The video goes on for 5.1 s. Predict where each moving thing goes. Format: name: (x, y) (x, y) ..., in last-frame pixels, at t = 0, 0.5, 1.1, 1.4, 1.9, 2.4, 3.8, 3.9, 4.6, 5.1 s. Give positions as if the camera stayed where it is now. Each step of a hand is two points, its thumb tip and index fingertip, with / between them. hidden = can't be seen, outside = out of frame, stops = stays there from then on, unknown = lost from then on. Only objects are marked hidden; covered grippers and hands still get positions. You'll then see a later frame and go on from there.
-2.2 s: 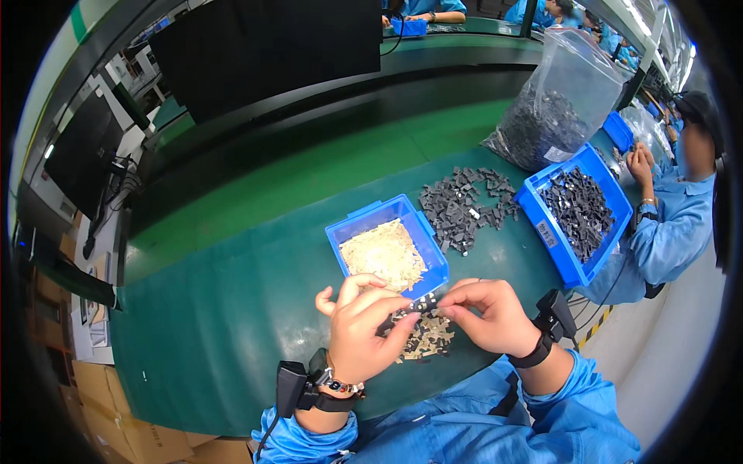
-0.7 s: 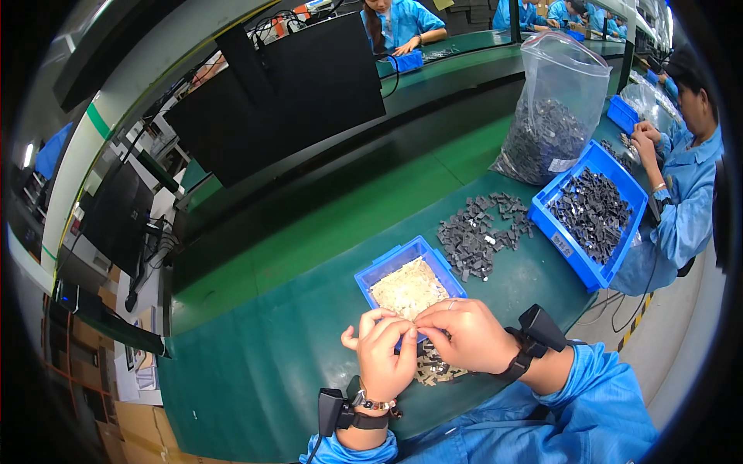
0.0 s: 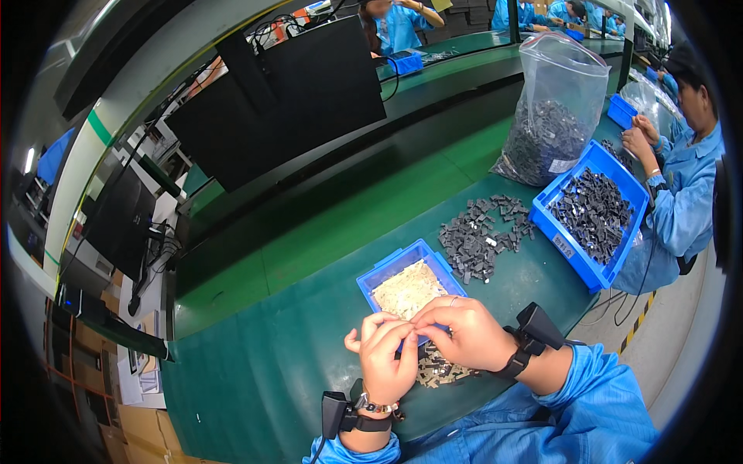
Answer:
right hand: (422, 330)/(422, 327) (424, 345)/(422, 338) (432, 348)/(425, 339) (429, 349)/(425, 339) (425, 349)/(416, 340) (424, 348)/(417, 335) (420, 328)/(417, 325) (421, 331)/(416, 326) (430, 343)/(419, 328) (436, 317)/(429, 310)

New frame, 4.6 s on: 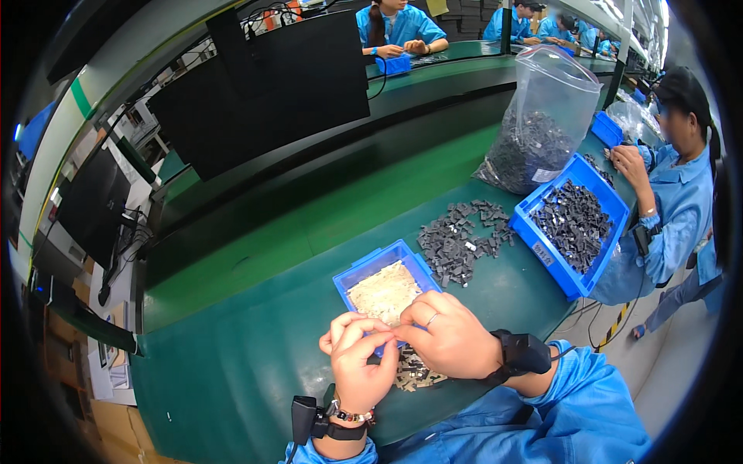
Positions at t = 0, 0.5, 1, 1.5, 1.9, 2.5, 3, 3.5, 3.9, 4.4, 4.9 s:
small black plastic piece: (394, 333) (394, 331) (398, 331) (398, 335) (496, 248) hidden hidden hidden hidden hidden hidden
small black plastic piece: hidden hidden hidden hidden hidden hidden (409, 318) (409, 338) (405, 349) (401, 350) (423, 326)
left hand: (392, 342)/(392, 338) (391, 337)/(388, 336) (394, 341)/(394, 345) (393, 347)/(395, 354) (395, 340)/(393, 350) (404, 345)/(399, 341) (398, 339)/(399, 331) (393, 339)/(398, 334) (402, 345)/(401, 341) (398, 346)/(399, 344) (405, 344)/(415, 338)
right hand: (409, 345)/(399, 330) (416, 319)/(409, 313) (409, 335)/(406, 330) (405, 338)/(403, 338) (499, 258)/(497, 244) (488, 278)/(490, 252) (412, 343)/(415, 325) (417, 348)/(418, 349) (414, 356)/(413, 352) (416, 355)/(419, 351) (423, 332)/(433, 330)

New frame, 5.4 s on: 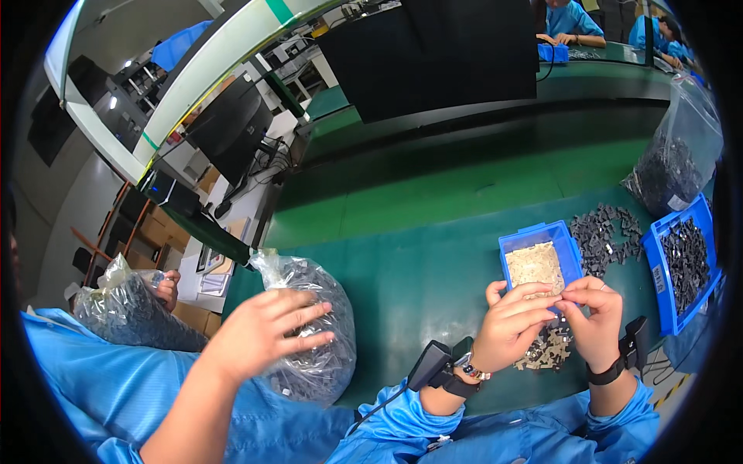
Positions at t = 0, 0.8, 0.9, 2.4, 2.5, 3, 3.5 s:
small black plastic piece: (560, 303) (565, 301) (566, 301) (538, 321) (539, 320) (529, 323) (542, 327)
left hand: (537, 320)/(551, 318) (546, 321)/(556, 319) (548, 322)/(559, 319) (530, 325)/(538, 320) (530, 325)/(537, 320) (525, 326)/(532, 319) (535, 336)/(533, 335)
right hand: (558, 308)/(562, 299) (565, 306)/(569, 304) (566, 307)/(571, 306) (538, 330)/(537, 329) (539, 330)/(536, 328) (535, 329)/(536, 327) (549, 335)/(553, 322)

